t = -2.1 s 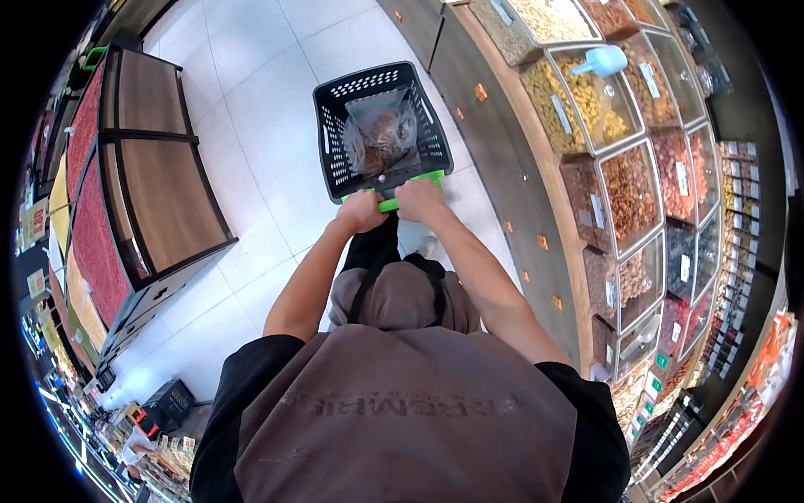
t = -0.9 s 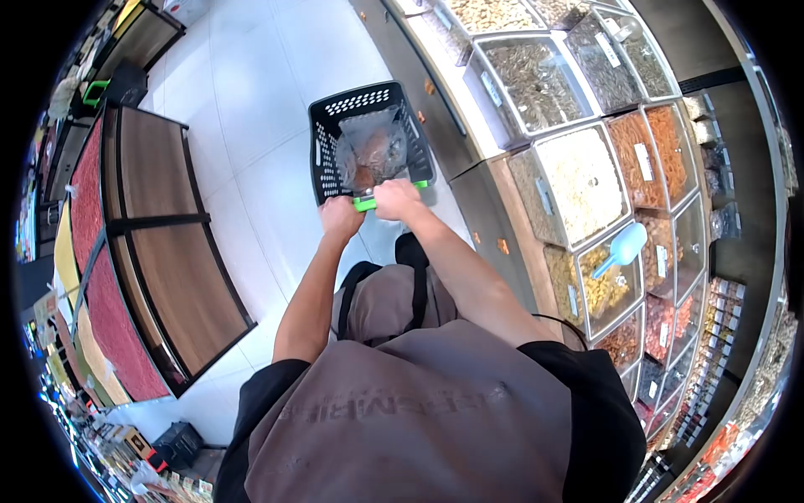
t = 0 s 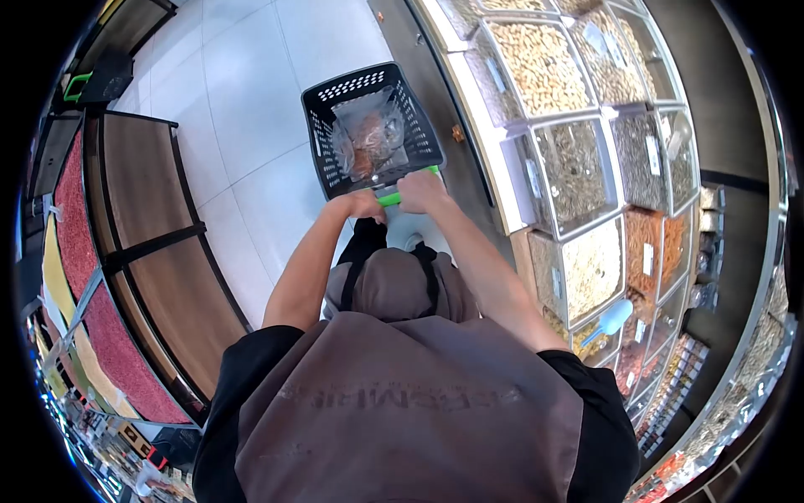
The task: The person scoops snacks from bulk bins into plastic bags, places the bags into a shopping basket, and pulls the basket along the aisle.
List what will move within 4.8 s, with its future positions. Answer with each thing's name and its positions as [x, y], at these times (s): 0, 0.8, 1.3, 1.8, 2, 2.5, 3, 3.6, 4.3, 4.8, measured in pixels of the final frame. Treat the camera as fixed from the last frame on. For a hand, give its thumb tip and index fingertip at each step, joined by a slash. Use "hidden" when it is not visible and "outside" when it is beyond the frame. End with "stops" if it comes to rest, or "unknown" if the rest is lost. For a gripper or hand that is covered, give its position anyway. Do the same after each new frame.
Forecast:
black shopping basket with green handle: [371, 133] [350, 75] [347, 67] [346, 65] [345, 63] [346, 75] [348, 100] [388, 139] [386, 155] [389, 165]
clear plastic bag for orange snack strips: [366, 156] [344, 87] [350, 76] [352, 73] [353, 76] [345, 86] [334, 120] [396, 164] [389, 180] [397, 191]
left hand: [383, 221]/[374, 217] [345, 124]/[338, 125] [342, 106]/[335, 111] [342, 104]/[332, 108] [345, 108]/[333, 111] [353, 120]/[345, 105] [384, 158]/[380, 129] [449, 200]/[431, 192] [467, 217]/[452, 208] [490, 206]/[476, 206]
right hand: [409, 201]/[412, 196] [369, 109]/[374, 105] [371, 90]/[373, 87] [371, 85]/[372, 83] [377, 86]/[377, 85] [409, 116]/[426, 103] [384, 229]/[403, 222] [414, 222]/[437, 200] [441, 232]/[444, 220] [471, 229]/[474, 222]

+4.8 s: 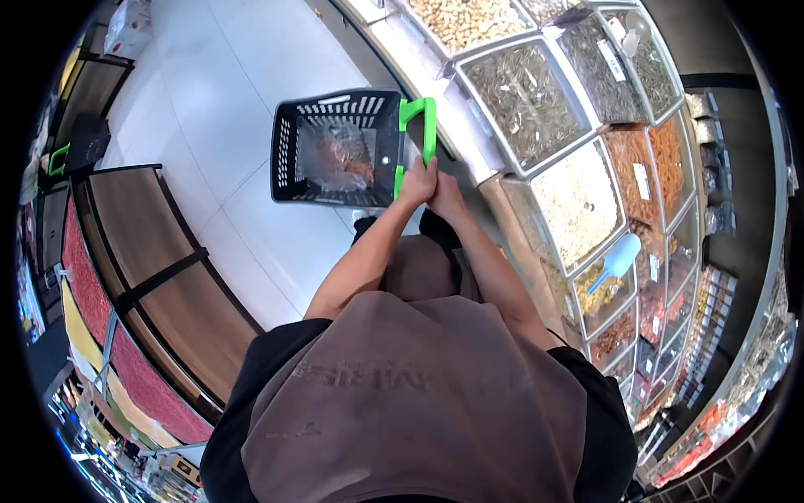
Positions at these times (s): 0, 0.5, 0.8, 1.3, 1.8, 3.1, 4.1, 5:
black shopping basket with green handle: [342, 147] [351, 159] [360, 163] [362, 169] [363, 154] stops
clear plastic bag for orange snack strips: [347, 169] [371, 183] [381, 185] [379, 194] [360, 193] [376, 183] [449, 260] [595, 251]
left hand: [435, 157]/[425, 162] [454, 148]/[445, 143] [464, 142]/[451, 132] [405, 217]/[404, 216] [359, 250]/[361, 250] [364, 210]/[364, 215] [445, 261]/[470, 227] [599, 275]/[593, 270]
right hand: [419, 186]/[423, 177] [448, 154]/[453, 157] [462, 142]/[463, 141] [457, 144]/[465, 140] [432, 209]/[440, 205] [404, 184]/[404, 187] [551, 354]/[543, 338] [599, 317]/[607, 297]

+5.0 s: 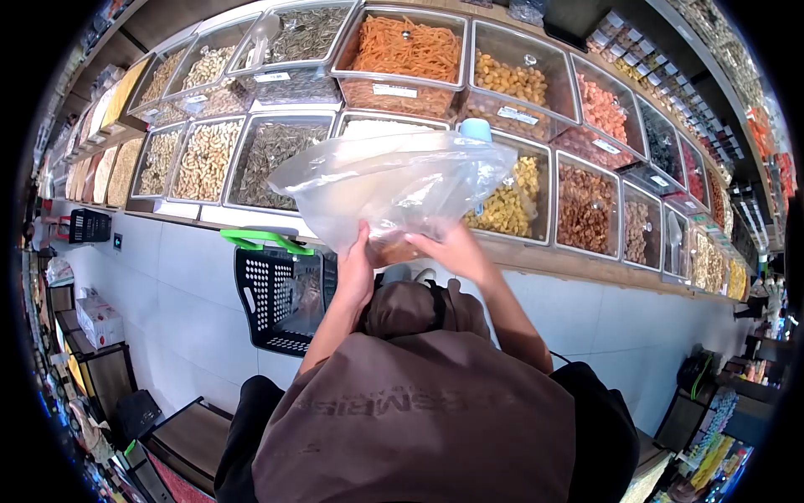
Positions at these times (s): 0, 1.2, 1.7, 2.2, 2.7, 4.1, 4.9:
clear plastic bag for orange snack strips: [392, 195] [283, 131] [308, 156] [308, 156] [308, 156] [297, 152] [414, 154]
clear square bin lid with knob: [406, 47] [406, 47] [403, 39] [403, 35] [490, 28] [529, 63] [529, 63]
left hand: [362, 224]/[376, 220] [240, 104]/[190, 99] [350, 86]/[346, 59] [345, 95]/[345, 59] [350, 96]/[346, 58] [261, 161]/[262, 159] [350, 145]/[361, 146]
right hand: [409, 252]/[407, 223] [391, 48]/[418, 41] [397, 34]/[408, 32] [402, 30]/[410, 29] [493, 20]/[502, 17] [463, 65]/[476, 54] [392, 201]/[377, 186]

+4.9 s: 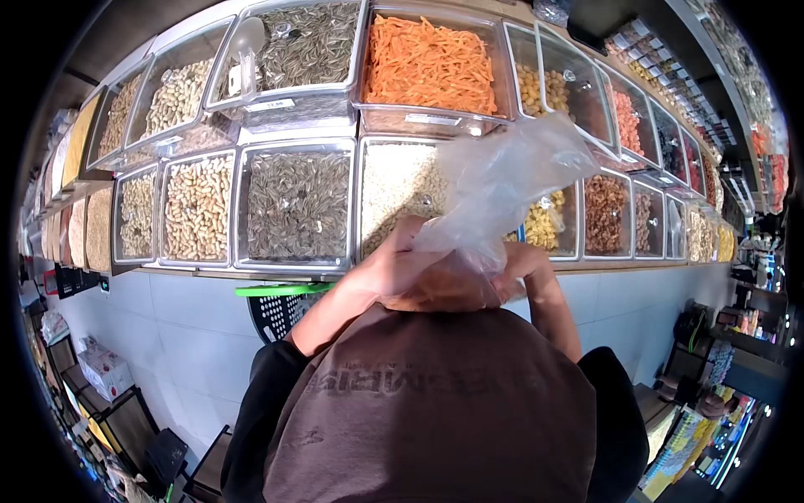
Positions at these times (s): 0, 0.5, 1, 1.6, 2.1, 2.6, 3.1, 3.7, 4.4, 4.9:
clear plastic bag for orange snack strips: [484, 214] [444, 217] [444, 110] [451, 82] [445, 77] [468, 40] [379, 137] [326, 212] [292, 228] [282, 216]
left hand: [446, 241]/[455, 236] [401, 267]/[413, 248] [385, 112]/[408, 113] [390, 91]/[373, 64] [371, 89]/[368, 83] outside unknown
right hand: [487, 288]/[452, 257] [461, 266]/[443, 242] [482, 108]/[459, 107] [530, 101]/[530, 92] [531, 89]/[532, 76] outside outside [495, 82]/[497, 66] [502, 101]/[504, 87] [574, 89]/[601, 80]

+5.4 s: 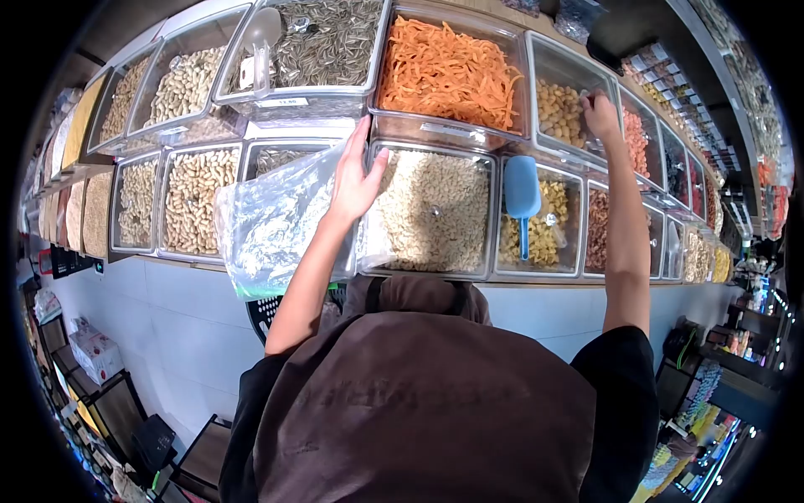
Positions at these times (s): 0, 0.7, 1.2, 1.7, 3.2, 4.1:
black shopping basket with green handle: [279, 317] [279, 317] [279, 317] [279, 317] [279, 317] [326, 337]
clear square bin lid with knob: [575, 101] [461, 65] [455, 63] [452, 66] [502, 127] [502, 127]
left hand: [384, 149]/[364, 118] [401, 154]/[384, 110] [401, 118]/[404, 94] [403, 122]/[402, 96] [350, 233]/[335, 201] [275, 291]/[252, 302]
right hand: [582, 95]/[589, 97] [463, 48]/[480, 54] [451, 49]/[468, 57] [452, 56]/[465, 55] [491, 156]/[515, 126] [515, 218]/[547, 196]

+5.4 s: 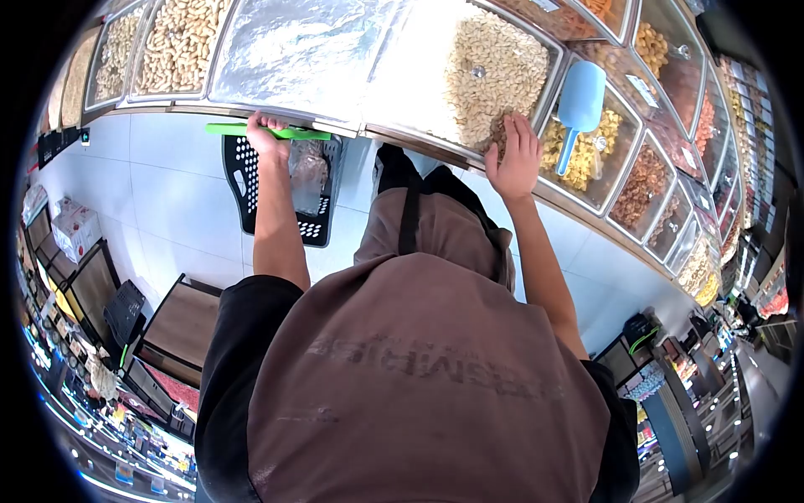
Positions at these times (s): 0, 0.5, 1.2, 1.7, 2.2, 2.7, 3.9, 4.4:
black shopping basket with green handle: [284, 186] [292, 188] [340, 230] [343, 250] [355, 263] [385, 293] [431, 318] [428, 320]
left hand: [257, 111]/[261, 124] [289, 128]/[291, 144] [401, 262]/[396, 271] [399, 305]/[392, 303] [399, 298]/[390, 296] [420, 337]/[412, 333] [443, 366]/[438, 360] [441, 368]/[437, 363]
right hand: [494, 145]/[508, 117] [499, 148]/[510, 121] [497, 153]/[513, 126] [497, 156]/[510, 131] [420, 298]/[406, 293] [436, 334]/[433, 329] [465, 360]/[466, 354] [464, 363]/[465, 357]

